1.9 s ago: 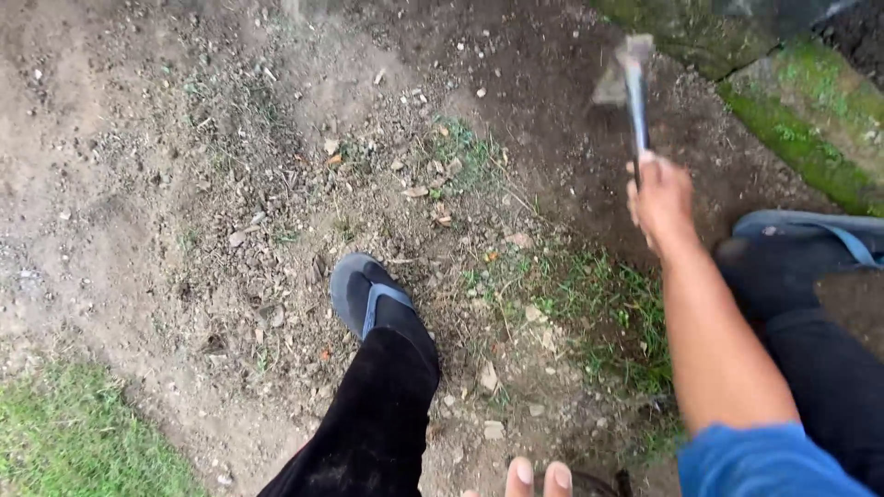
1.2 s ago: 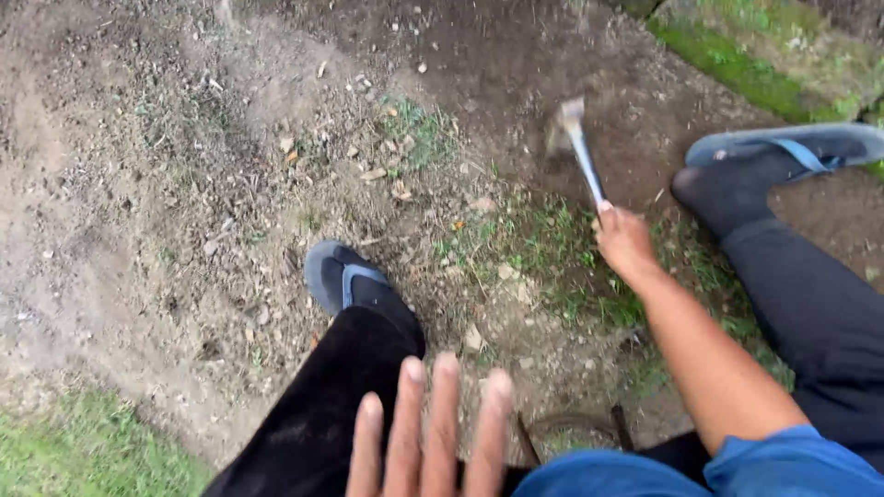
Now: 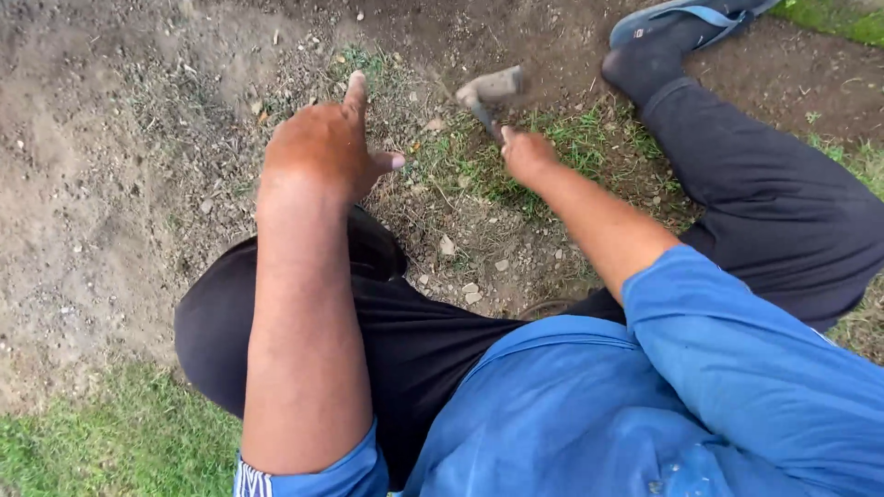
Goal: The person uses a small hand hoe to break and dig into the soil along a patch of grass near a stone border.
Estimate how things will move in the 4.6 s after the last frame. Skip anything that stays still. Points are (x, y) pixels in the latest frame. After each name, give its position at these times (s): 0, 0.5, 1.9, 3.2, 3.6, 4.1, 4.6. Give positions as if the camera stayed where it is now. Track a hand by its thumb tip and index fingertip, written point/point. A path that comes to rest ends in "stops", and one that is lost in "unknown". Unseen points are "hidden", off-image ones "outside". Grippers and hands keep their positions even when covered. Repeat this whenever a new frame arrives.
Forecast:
small metal hand hoe: (483, 113) (542, 132) (555, 140) (501, 162) (522, 70) (585, 129) (588, 176)
left hand: (403, 165)/(352, 71) (370, 226)/(328, 143) (421, 143)/(380, 51) (406, 139)/(363, 41) (419, 144)/(367, 50) (458, 138)/(420, 42) (544, 135)/(515, 77)
right hand: (504, 148)/(505, 134) (559, 176)/(560, 156) (583, 170)/(584, 154) (527, 190)/(527, 170) (547, 108)/(551, 93) (622, 192)/(625, 158) (646, 267)/(635, 211)

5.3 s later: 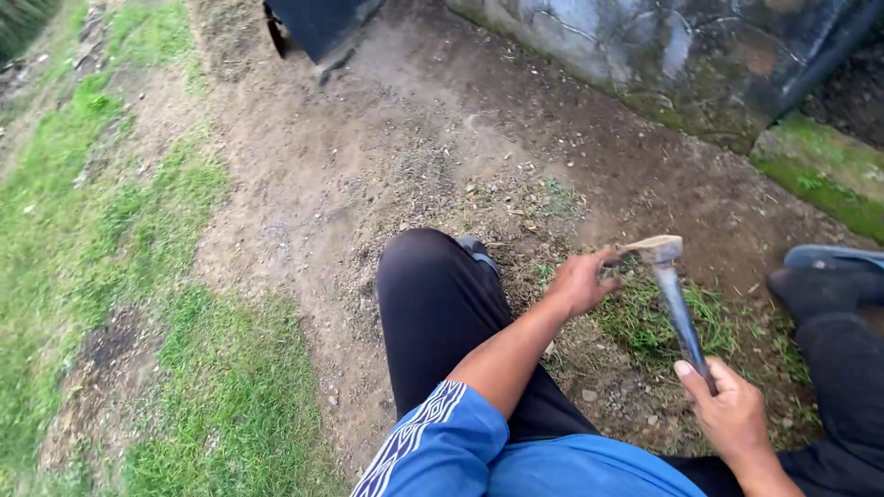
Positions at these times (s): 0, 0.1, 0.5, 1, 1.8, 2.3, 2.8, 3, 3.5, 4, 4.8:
small metal hand hoe: (677, 306) (679, 306) (693, 298) (723, 307) (596, 226) (497, 159) (482, 245) (501, 195) (525, 253) (543, 219) (549, 255)
left hand: (625, 282)/(624, 256) (640, 282)/(637, 253) (635, 291)/(617, 288) (744, 329)/(733, 311) (470, 185)/(454, 119) (441, 191)/(427, 124) (442, 185)/(424, 115) (443, 187)/(424, 120) (452, 188)/(429, 118) stops
right hand: (679, 370)/(681, 384) (685, 372)/(687, 387) (699, 360)/(700, 368) (724, 377)/(733, 372) (607, 264)/(616, 248) (512, 183)/(514, 168) (511, 271)/(506, 250) (519, 227)/(522, 213) (546, 277)/(547, 262) (551, 244)/(557, 244) (563, 282)/(566, 271)

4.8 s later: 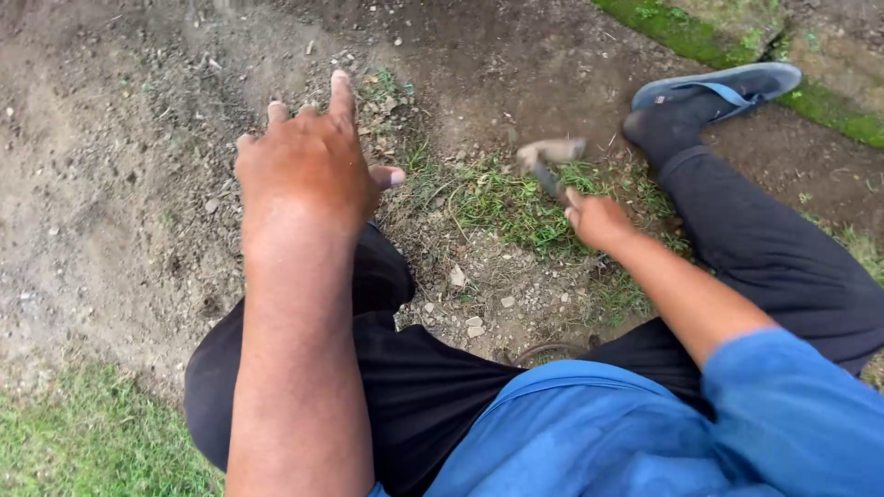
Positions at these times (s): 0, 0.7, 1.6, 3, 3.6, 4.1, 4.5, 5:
small metal hand hoe: (547, 177) (567, 214) (595, 234) (634, 210) (515, 190) (488, 140) (514, 205) (458, 122)
left hand: (406, 179)/(337, 70) (409, 173)/(340, 69) (549, 211)/(518, 162) (505, 188)/(484, 80) (422, 158)/(377, 46) (405, 155)/(358, 48) (398, 156)/(346, 46) (388, 170)/(338, 67)
right hand: (571, 209)/(572, 191) (598, 254)/(594, 228) (643, 311)/(622, 273) (641, 282)/(648, 242) (533, 227)/(538, 213) (504, 184)/(509, 165) (546, 244)/(544, 222) (475, 163)/(481, 144)

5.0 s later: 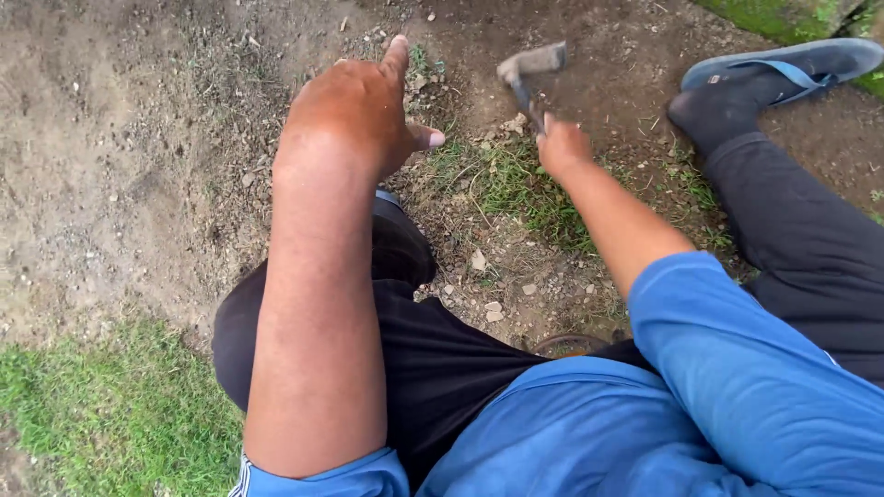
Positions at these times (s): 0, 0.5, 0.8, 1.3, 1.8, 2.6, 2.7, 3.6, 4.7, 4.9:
small metal hand hoe: (522, 94) (566, 179) (570, 172) (605, 182) (587, 181) (561, 163) (561, 161) (591, 160) (570, 172) (579, 154)
left hand: (438, 144)/(392, 33) (429, 149)/(381, 36) (426, 159)/(381, 56) (425, 166)/(381, 63) (420, 168)/(376, 69) (418, 188)/(385, 103) (417, 194)/(385, 108) (428, 199)/(385, 103) (439, 194)/(394, 102) (438, 194)/(394, 103)
right hand: (537, 139)/(546, 119) (607, 231)/(610, 205) (588, 215)/(595, 194) (622, 220)/(628, 203) (605, 219)/(610, 201) (590, 214)/(593, 203) (587, 205)/(589, 184) (608, 201)/(609, 176) (600, 213)/(595, 186) (604, 200)/(603, 169)

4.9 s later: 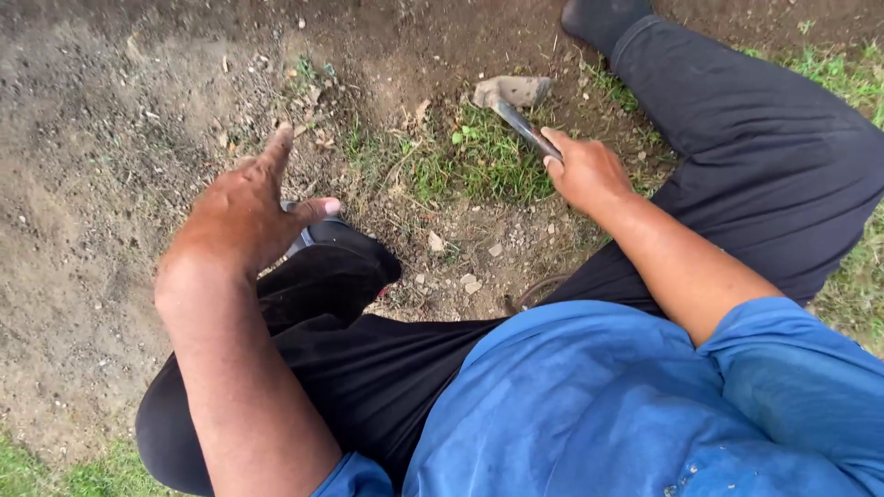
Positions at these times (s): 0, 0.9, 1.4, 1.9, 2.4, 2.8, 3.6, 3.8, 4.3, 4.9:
small metal hand hoe: (515, 119) (505, 153) (487, 146) (422, 68) (427, 91) (375, 35) (399, 56) (448, 111) (460, 120) (492, 204)
left hand: (335, 210)/(276, 124) (351, 172)/(293, 72) (338, 162)/(276, 58) (351, 137)/(279, 20) (322, 136)/(227, 10) (301, 146)/(204, 31) (315, 132)/(213, 15) (321, 139)/(215, 22) (320, 262)/(229, 179) (330, 330)/(257, 265)
right hand: (548, 164)/(545, 130) (551, 189)/(542, 157) (521, 175)/(518, 157) (453, 105)/(451, 91) (470, 117)/(462, 97) (394, 49)/(403, 56) (445, 85)/(439, 68) (481, 132)/(487, 128) (500, 143)/(500, 134) (536, 227)/(524, 207)

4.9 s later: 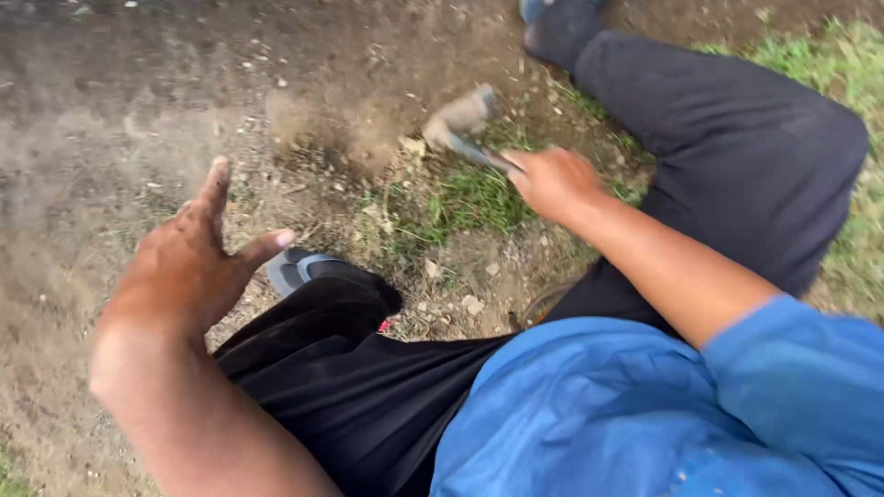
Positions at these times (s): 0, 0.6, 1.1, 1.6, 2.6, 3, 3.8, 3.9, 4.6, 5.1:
small metal hand hoe: (468, 148) (465, 173) (516, 136) (551, 114) (679, 47) (632, 172) (643, 80) (647, 65) (712, 34) (661, 37)
left hand: (289, 241)/(213, 166) (292, 261)/(218, 187) (298, 239)/(240, 163) (439, 279)/(391, 164) (604, 61)/outside (493, 39)/outside (522, 53)/outside (518, 51)/outside (539, 28)/outside (801, 181)/outside
right hand: (510, 174)/(500, 155) (509, 192)/(500, 186) (544, 186)/(552, 161) (547, 169)/(563, 154) (677, 104)/(689, 82) (670, 219)/(667, 192) (667, 131)/(661, 122) (673, 122)/(664, 111) (727, 105)/(724, 81) (678, 89)/(671, 90)

